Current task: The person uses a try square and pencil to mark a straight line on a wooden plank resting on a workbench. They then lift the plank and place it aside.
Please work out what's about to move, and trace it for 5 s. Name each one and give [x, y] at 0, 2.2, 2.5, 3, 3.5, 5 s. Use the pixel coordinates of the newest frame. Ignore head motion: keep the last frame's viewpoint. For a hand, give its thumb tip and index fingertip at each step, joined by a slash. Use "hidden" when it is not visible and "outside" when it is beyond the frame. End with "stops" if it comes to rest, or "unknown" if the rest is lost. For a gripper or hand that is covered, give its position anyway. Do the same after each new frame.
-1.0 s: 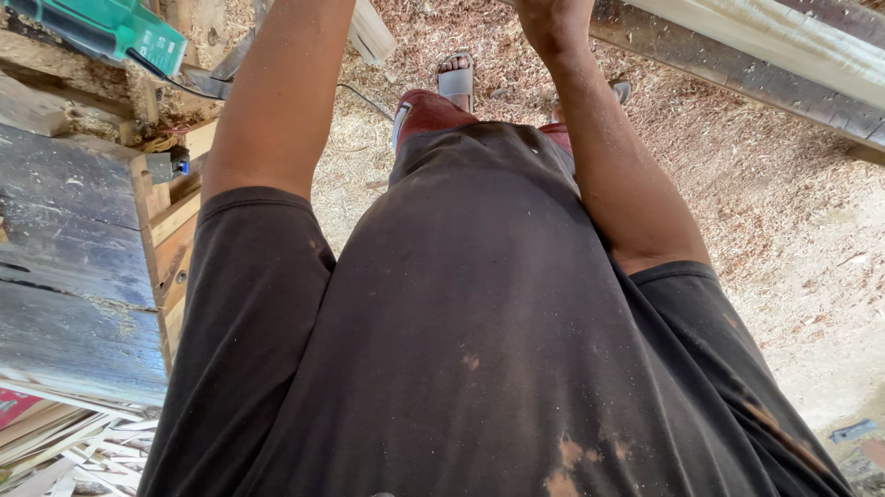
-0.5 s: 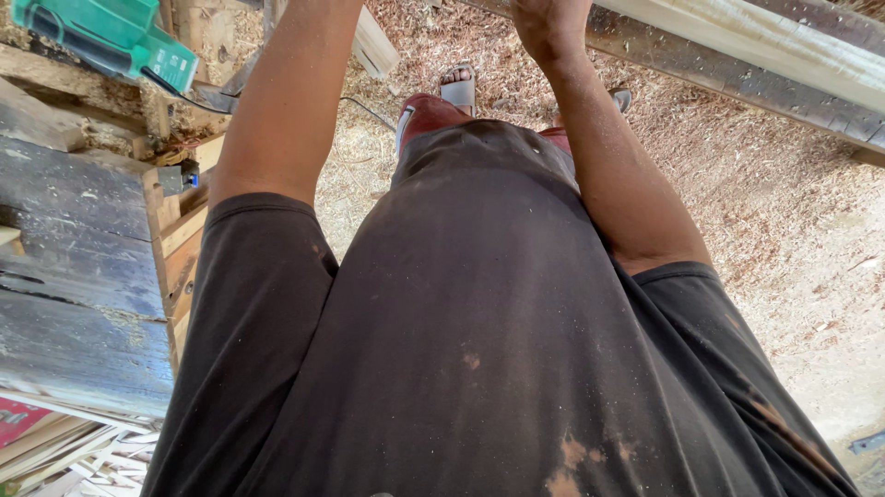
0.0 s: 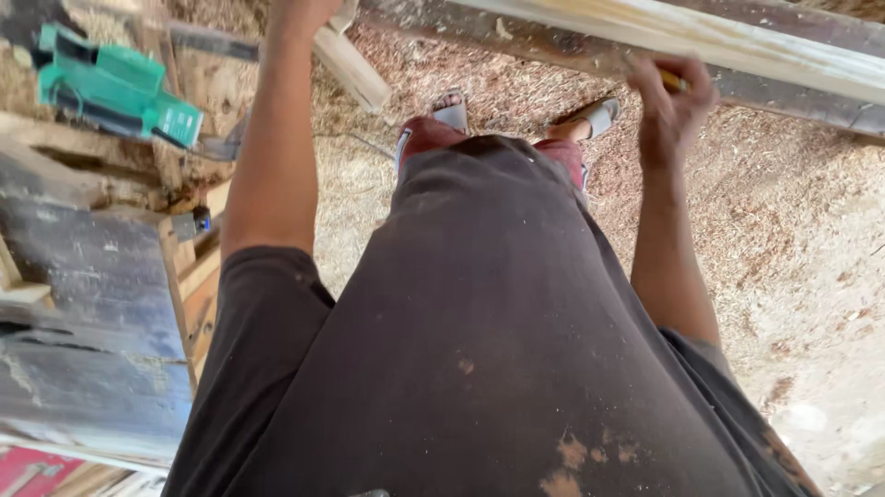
metal try square with black handle: hidden outside [852, 10] [491, 10] outside outside
yellow pencil: [669, 79] hidden [813, 23] outside hidden outside
left hand: outside/[312, 11] [879, 162]/outside [729, 130]/[774, 50] [433, 71]/[432, 40] [400, 32]/outside outside
right hand: [641, 64]/[647, 71] outside [727, 121]/[755, 78] [514, 23]/[530, 12] [447, 14]/[444, 21] outside

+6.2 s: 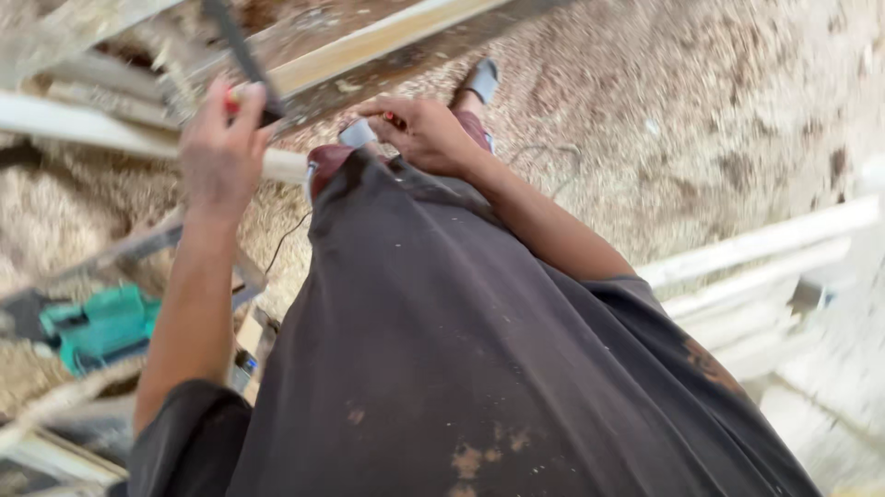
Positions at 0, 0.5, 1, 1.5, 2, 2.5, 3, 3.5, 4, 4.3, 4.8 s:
metal try square with black handle: [249, 69] outside outside outside outside outside outside [325, 56] [300, 55] [318, 35] [346, 52]
yellow pencil: [391, 119] [549, 20] outside outside outside outside outside outside [475, 39] [442, 41] [443, 61]
left hand: [271, 135]/[255, 98] [303, 5]/[289, 15] [506, 2]/outside outside outside outside outside [367, 124]/[346, 105] [301, 111]/[299, 94] [324, 98]/[323, 66] [359, 119]/[363, 93]
right hand: [372, 124]/[360, 110] [563, 16]/[546, 2] outside outside outside outside outside outside [472, 36]/[453, 29] [455, 44]/[438, 26] [459, 63]/[444, 50]

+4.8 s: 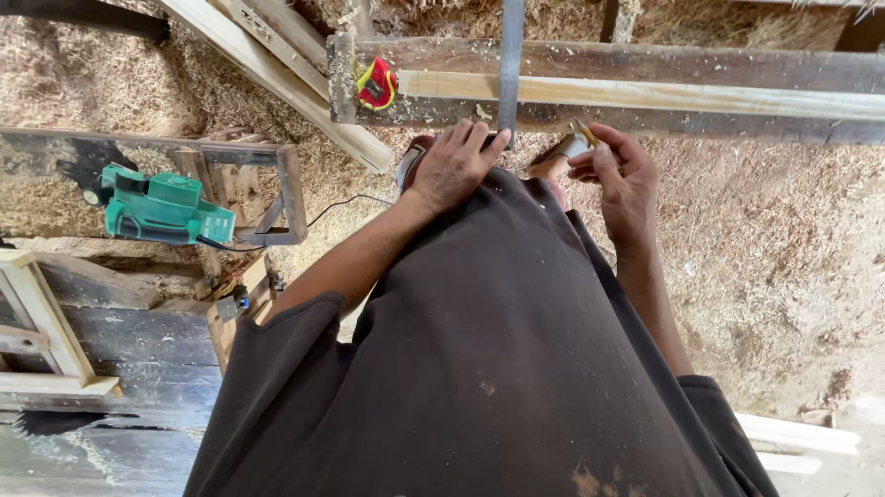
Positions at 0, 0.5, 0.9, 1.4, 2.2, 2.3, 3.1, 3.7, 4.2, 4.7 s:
metal try square with black handle: [507, 90] [487, 75] [496, 77] [500, 79] [521, 79] [522, 79] [568, 90] [587, 98] [597, 105] [605, 104]
yellow pencil: [588, 135] [550, 115] [532, 95] [516, 91] [561, 113] [554, 101] [599, 160] [628, 112] [642, 117] [655, 123]
left hand: [486, 146]/[502, 127] [461, 108]/[486, 97] [477, 113]/[501, 96] [481, 118]/[505, 98] [497, 118]/[523, 102] [495, 117]/[525, 102] [542, 120]/[571, 100] [553, 120]/[589, 103] [569, 123]/[599, 103] [577, 120]/[611, 105]
right hand: [602, 144]/[592, 127] [556, 124]/[551, 106] [531, 100]/[534, 76] [519, 100]/[520, 73] [560, 120]/[563, 102] [552, 109]/[557, 90] [598, 160]/[596, 144] [621, 110]/[620, 100] [641, 145]/[629, 137] [649, 119]/[639, 114]

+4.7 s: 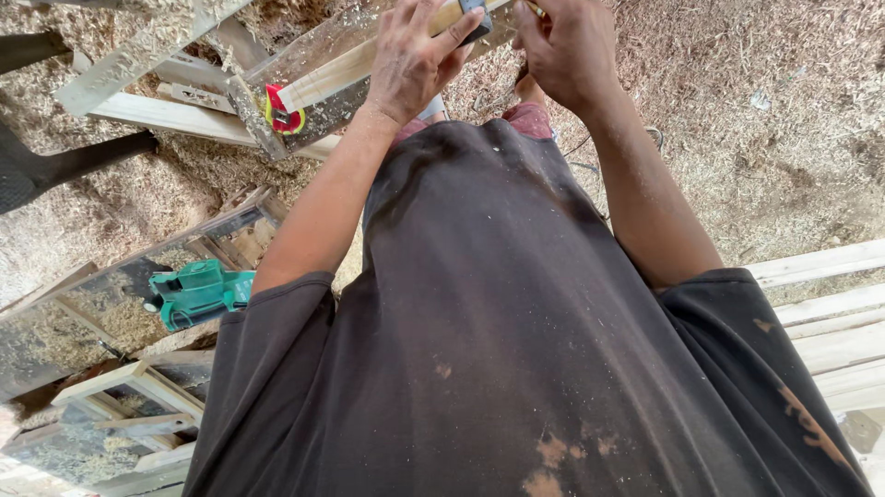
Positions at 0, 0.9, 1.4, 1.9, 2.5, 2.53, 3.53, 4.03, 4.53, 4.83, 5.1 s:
metal try square with black handle: [476, 17] outside outside outside outside outside outside outside outside outside outside
yellow pencil: [534, 8] [616, 38] outside outside outside outside outside hidden hidden hidden hidden
left hand: [459, 49]/[479, 15] [496, 36]/outside [548, 11]/outside [548, 6]/outside outside outside outside outside outside outside outside
right hand: [523, 9]/[513, 7] [604, 30]/[595, 23] outside outside outside outside outside outside outside outside outside

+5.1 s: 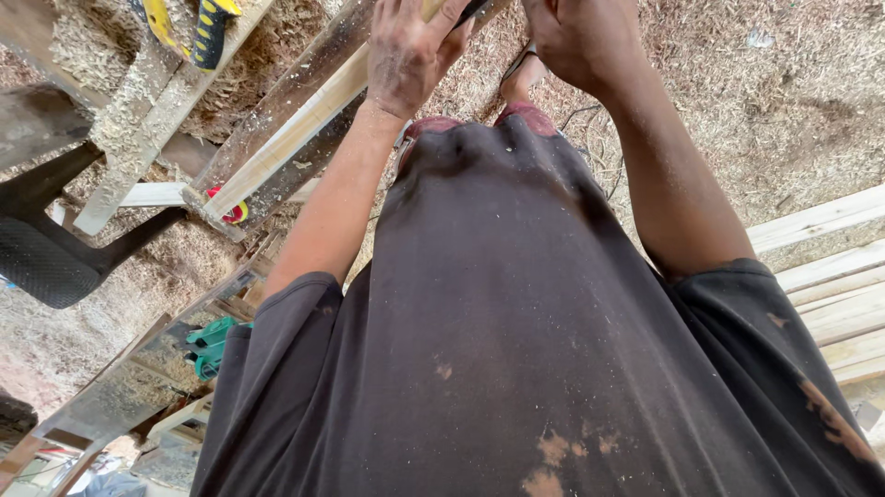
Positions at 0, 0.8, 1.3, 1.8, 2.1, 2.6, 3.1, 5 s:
metal try square with black handle: [473, 8] outside outside outside outside outside outside outside
left hand: [466, 22]/outside [496, 7]/outside outside outside outside outside outside outside
right hand: outside/[543, 11] outside outside outside outside outside outside outside

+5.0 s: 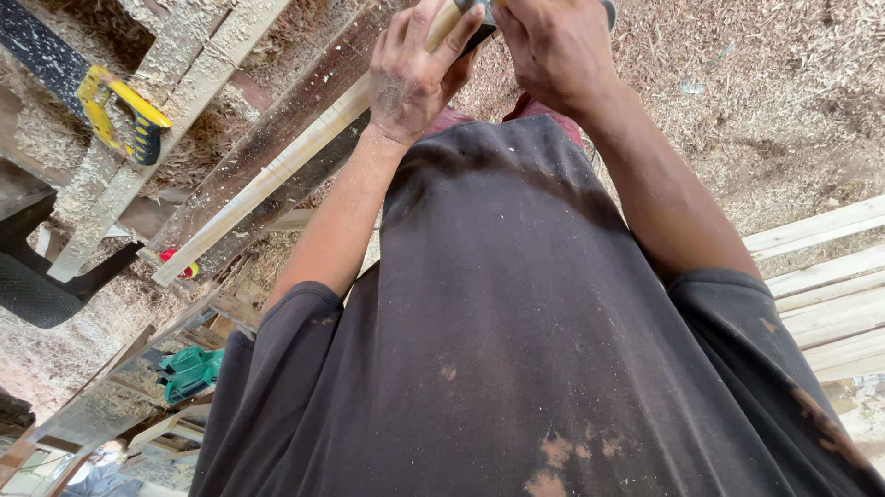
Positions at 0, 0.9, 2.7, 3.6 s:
metal try square with black handle: [476, 17] [504, 2] outside outside
left hand: [471, 51]/[481, 6] [490, 33]/outside outside outside
right hand: [506, 13]/[507, 19] outside outside outside

